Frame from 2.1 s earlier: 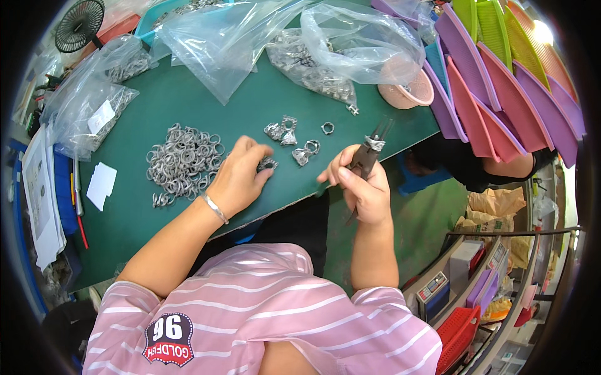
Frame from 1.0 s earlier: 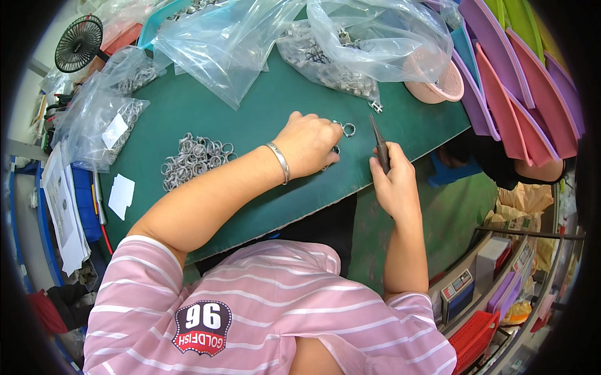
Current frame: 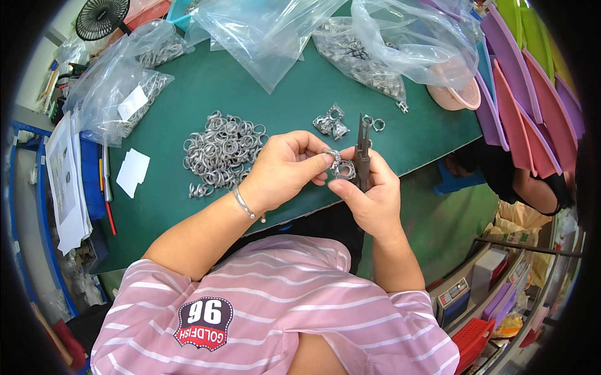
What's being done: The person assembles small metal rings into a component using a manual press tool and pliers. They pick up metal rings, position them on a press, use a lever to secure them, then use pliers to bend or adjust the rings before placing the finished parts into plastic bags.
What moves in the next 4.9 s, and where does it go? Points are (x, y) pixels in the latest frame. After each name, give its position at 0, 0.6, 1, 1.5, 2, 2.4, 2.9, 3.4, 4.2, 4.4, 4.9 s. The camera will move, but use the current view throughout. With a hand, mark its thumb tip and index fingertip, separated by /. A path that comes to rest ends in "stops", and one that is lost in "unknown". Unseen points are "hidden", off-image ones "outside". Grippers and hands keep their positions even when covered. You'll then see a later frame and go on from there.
needle-nose pliers: (362, 157) (333, 205) (347, 124) (344, 98) (364, 95) (339, 97) stops
small metal ring cluster: hidden (317, 159) (317, 159) (336, 146) (336, 146) (300, 129) stops
linked metal ring cluster: (341, 166) (312, 207) (295, 178) (295, 175) (296, 173) (297, 171) (303, 169) (307, 168) (303, 169) (303, 169) (299, 173)
bunch of metal ring parts: (331, 123) (331, 123) (331, 123) (331, 123) (331, 123) (336, 141) (394, 98) (462, 171) hidden hidden hidden
left hand: (331, 158)/(330, 156) (303, 207)/(298, 208) (293, 177)/(287, 163) (327, 160)/(330, 142) (336, 141)/(339, 120) (291, 131)/(296, 118) (304, 177)/(307, 162) (295, 173)/(296, 164) (300, 182)/(301, 172) (305, 182)/(303, 175) (296, 187)/(293, 172)
right hand: (335, 173)/(345, 153) (315, 215)/(322, 201) (353, 139)/(357, 126) (344, 117)/(351, 102) (357, 111)/(362, 102) (328, 150)/(327, 120) (413, 71)/(396, 78) (479, 153)/(474, 158) (504, 174)/(501, 170) (507, 165)/(511, 165) (371, 175)/(368, 152)

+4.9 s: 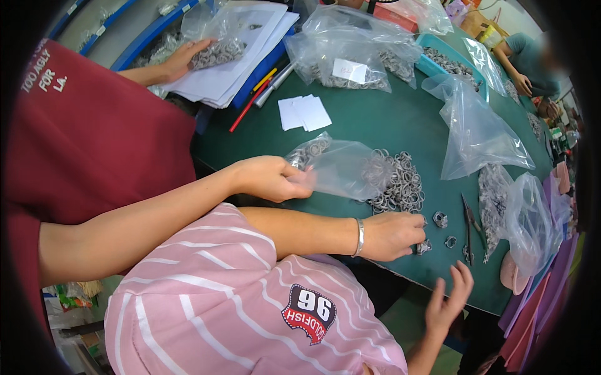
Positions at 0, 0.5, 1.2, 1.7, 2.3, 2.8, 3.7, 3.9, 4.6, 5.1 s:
clear plastic bag: (338, 167) (338, 167) (314, 182) (433, 138) (497, 166) (489, 173) (457, 219) (467, 216) (475, 197) (479, 167)
handful of metal rings: (310, 153) (310, 153) (303, 162) (379, 150) (468, 165) (456, 168) (428, 208) (448, 199) (474, 165) (477, 146)
left hand: (408, 251)/(418, 241) (405, 263)/(422, 246) (241, 151)/(269, 149) (409, 199)/(420, 176) (475, 164)/(480, 138) (462, 178)/(468, 140) (451, 174)/(464, 176) (456, 158)/(475, 173) (465, 212)/(462, 155) (411, 203)/(421, 185)
right hand: (444, 283)/(457, 269) (424, 256)/(431, 247) (362, 227)/(350, 210) (492, 110)/(494, 115) (551, 173)/(556, 174) (538, 192)/(542, 174) (454, 223)/(457, 181) (444, 210)/(468, 168) (500, 183)/(477, 155) (499, 146)/(477, 126)

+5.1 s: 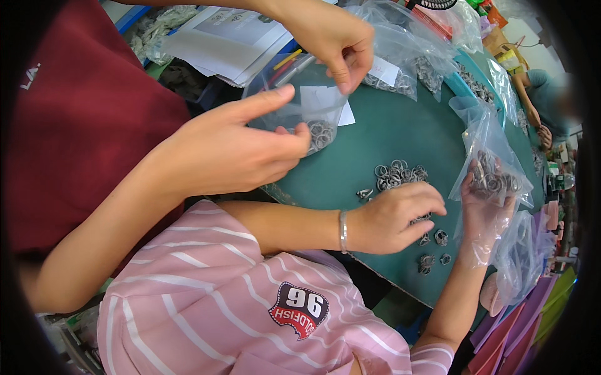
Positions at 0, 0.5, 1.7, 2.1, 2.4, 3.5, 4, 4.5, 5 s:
clear plastic bag: (488, 197) (455, 181) stops
clear plastic bag of rings: (300, 108) (300, 108) (300, 108) (300, 108) (344, 149) (308, 135) (258, 117) stops
handful of metal rings: (492, 178) (452, 165) (458, 174) stops
left hand: (427, 226)/(441, 211) (395, 209)/(404, 202) (262, 174)/(298, 176) (271, 193)/(263, 187) (300, 199)/(301, 193) (366, 201)/(368, 189) (366, 199)/(368, 190) (368, 198)/(369, 192) (362, 194)/(363, 184)
right hand: (511, 184)/(495, 158) (457, 171)/(459, 157) (368, 193)/(359, 171) (366, 178)/(363, 143) (373, 158)/(373, 149) (336, 119)/(345, 116) (348, 120)/(346, 68) (404, 138)/(398, 128) (361, 168)/(355, 156)

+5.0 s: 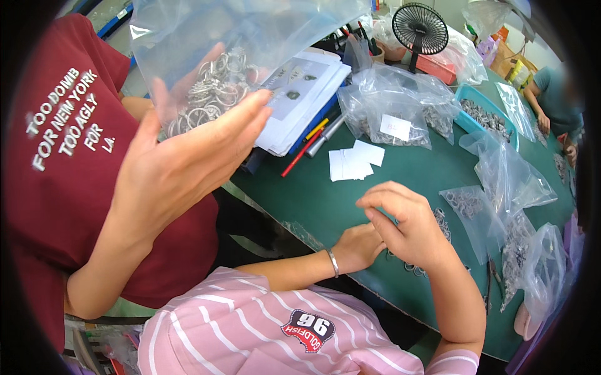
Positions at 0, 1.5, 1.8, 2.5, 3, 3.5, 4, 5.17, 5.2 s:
clear plastic bag: (471, 216) (471, 216) (469, 207) (415, 197) (460, 254) (503, 266) (485, 261) (457, 196) (460, 195)
handful of metal rings: (464, 203) (464, 203) (462, 197) (377, 188) (441, 229) (519, 255) (499, 251) hidden hidden
left hand: (386, 241)/(387, 232) (386, 250)/(394, 234) (377, 245)/(384, 231) (387, 195)/(409, 187) (419, 247)/(440, 212) (491, 249)/(493, 241) (497, 231)/(498, 223) (421, 155)/(425, 159) (422, 155)/(427, 160)
right hand: (373, 214)/(367, 205) (484, 246)/(504, 241) (479, 228)/(496, 217) (481, 192)/(485, 177) (455, 277)/(459, 231) (519, 247)/(504, 220) (504, 243)/(495, 225) (543, 242)/(542, 245) (543, 241)/(544, 243)

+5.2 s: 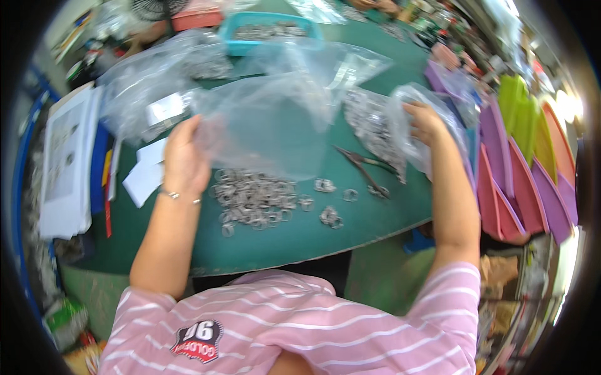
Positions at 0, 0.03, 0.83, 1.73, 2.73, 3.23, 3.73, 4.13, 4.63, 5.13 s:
needle-nose pliers: (358, 160) (358, 160) (358, 160) (358, 160) (368, 163) (380, 160) (312, 250) (311, 241) (305, 247) (298, 246)
clear plastic bag: (263, 127) (265, 124) (246, 161) (323, 117) stops
small metal ring cluster: (324, 186) (324, 186) (324, 186) (324, 186) (258, 236) (274, 247) (272, 241) stops
left hand: (196, 118)/(204, 119) (197, 118)/(206, 118) (171, 142)/(176, 155) (254, 212)/(253, 185) (258, 249)/(259, 228) (270, 254)/(267, 241) (272, 254)/(262, 245) stops
right hand: (405, 103)/(406, 105) (405, 103)/(407, 103) (297, 157)/(297, 157) (345, 143)/(339, 133) (369, 180)/(382, 154) (379, 171)/(383, 153) (339, 265)/(323, 247) (346, 252)/(321, 231) (320, 252)/(299, 236) (309, 258)/(298, 238)

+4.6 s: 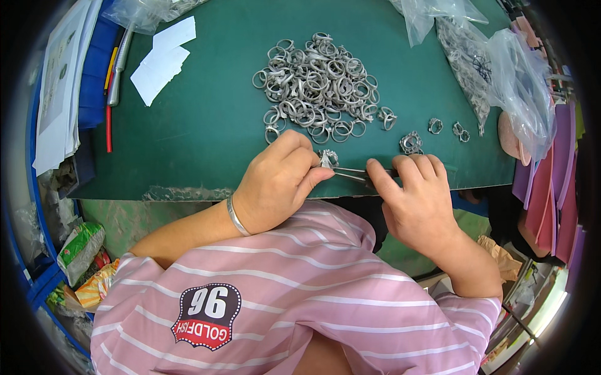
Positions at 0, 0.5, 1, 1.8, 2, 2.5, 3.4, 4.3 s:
needle-nose pliers: (373, 178) (364, 174) (357, 166) (353, 164) (359, 173) (360, 187) (367, 136) (391, 119)
small metal ring cluster: (328, 159) (326, 159) (327, 158) (330, 159) (332, 160) (322, 153) (345, 98) (362, 88)
left hand: (325, 174)/(314, 164) (328, 176)/(315, 168) (329, 173)/(315, 169) (330, 171)/(313, 171) (330, 176)/(315, 175) (319, 177)/(312, 165) (391, 136)/(386, 73) (400, 28)/(379, 71)
right hand: (389, 189)/(370, 162) (373, 193)/(367, 164) (377, 182)/(369, 154) (379, 176)/(369, 147) (369, 187)/(368, 155) (368, 211)/(366, 175) (338, 167)/(381, 106) (360, 182)/(383, 100)

